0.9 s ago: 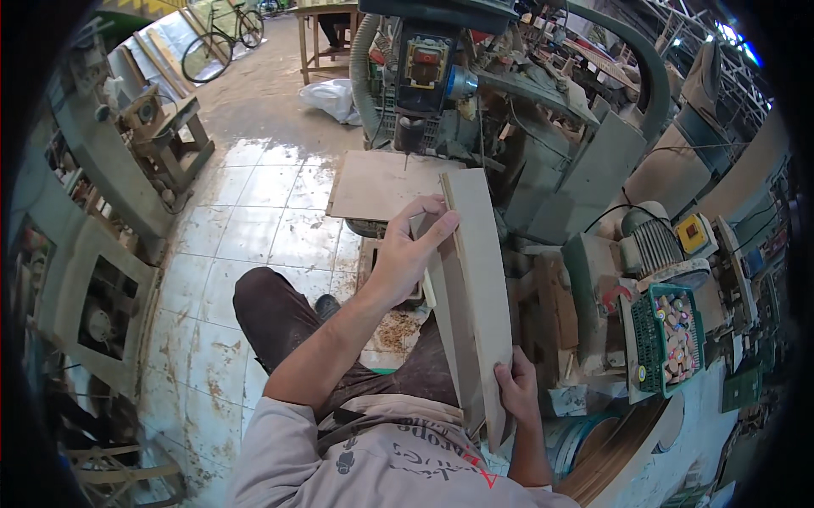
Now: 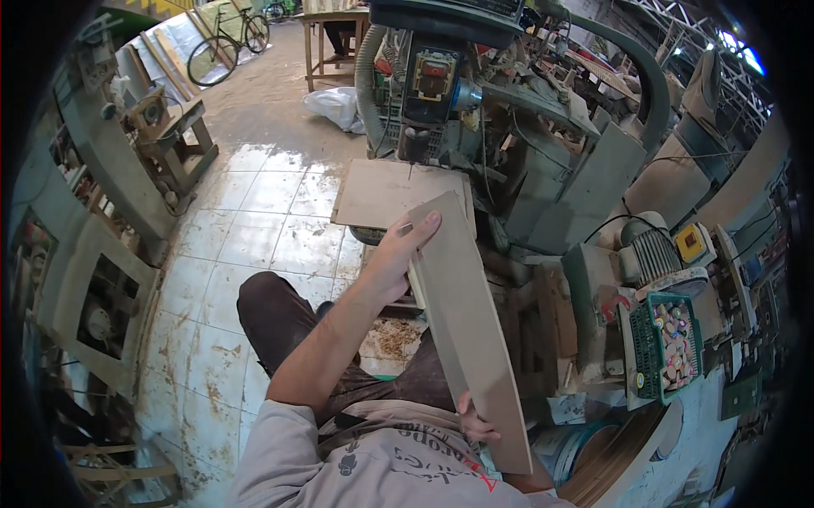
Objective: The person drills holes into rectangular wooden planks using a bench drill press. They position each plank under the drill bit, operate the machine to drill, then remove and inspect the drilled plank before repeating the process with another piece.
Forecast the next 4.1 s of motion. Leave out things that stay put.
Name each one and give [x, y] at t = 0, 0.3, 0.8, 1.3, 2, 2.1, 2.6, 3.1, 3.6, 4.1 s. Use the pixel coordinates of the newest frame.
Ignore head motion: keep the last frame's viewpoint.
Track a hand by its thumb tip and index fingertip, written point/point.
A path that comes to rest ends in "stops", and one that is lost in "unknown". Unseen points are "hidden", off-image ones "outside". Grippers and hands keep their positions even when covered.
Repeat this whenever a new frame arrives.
long flat wooden plank: [467, 324] [462, 331] [468, 332] [464, 332] [464, 334] [464, 333] [463, 333] [450, 331] [449, 321] [453, 321]
wooden template board with stop blocks: [426, 302] [423, 308] [428, 312] [426, 314] [425, 316] [426, 315] [424, 314] [409, 308] [417, 305] [431, 318]
left hand: [433, 214]/[443, 214] [436, 219]/[445, 215] [446, 216]/[455, 214] [444, 218]/[452, 217] [447, 219]/[456, 218] [449, 218]/[457, 216] [441, 220]/[449, 218] [420, 218]/[430, 217] [409, 211]/[445, 221] [437, 232]/[442, 209]
right hand: [503, 395]/[456, 413] [481, 398]/[468, 392] [486, 229]/[483, 224] [481, 230]/[480, 228] [495, 233]/[493, 232] [496, 236]/[495, 233] [480, 257]/[481, 257] [552, 256]/[552, 245] [457, 363]/[449, 312] [443, 355]/[466, 296]

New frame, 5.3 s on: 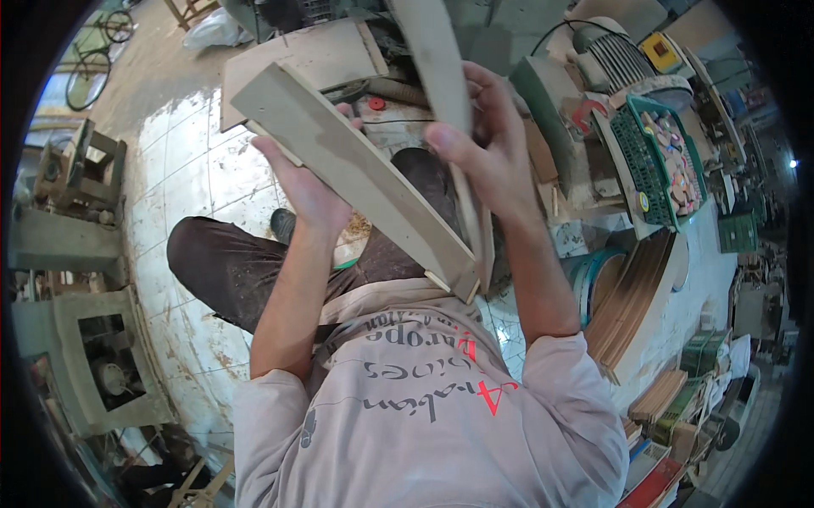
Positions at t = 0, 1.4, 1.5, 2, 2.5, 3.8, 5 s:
long flat wooden plank: [450, 108] [360, 133] [358, 135] [359, 142] [362, 159] [300, 200] [312, 196]
wooden template board with stop blocks: [359, 178] [348, 154] [343, 151] [346, 159] [344, 170] [297, 209] [308, 210]
left hand: [251, 145]/[321, 100] [291, 110]/[359, 87] [289, 114]/[357, 87] [289, 124]/[357, 96] [281, 133]/[351, 103] [174, 175]/[215, 156] [240, 141]/[245, 136]
right hand: [419, 139]/[447, 72] [346, 154]/[372, 96] [347, 158]/[376, 99] [356, 173]/[378, 114] [363, 200]/[388, 142] [416, 273]/[415, 241] [409, 218]/[395, 236]

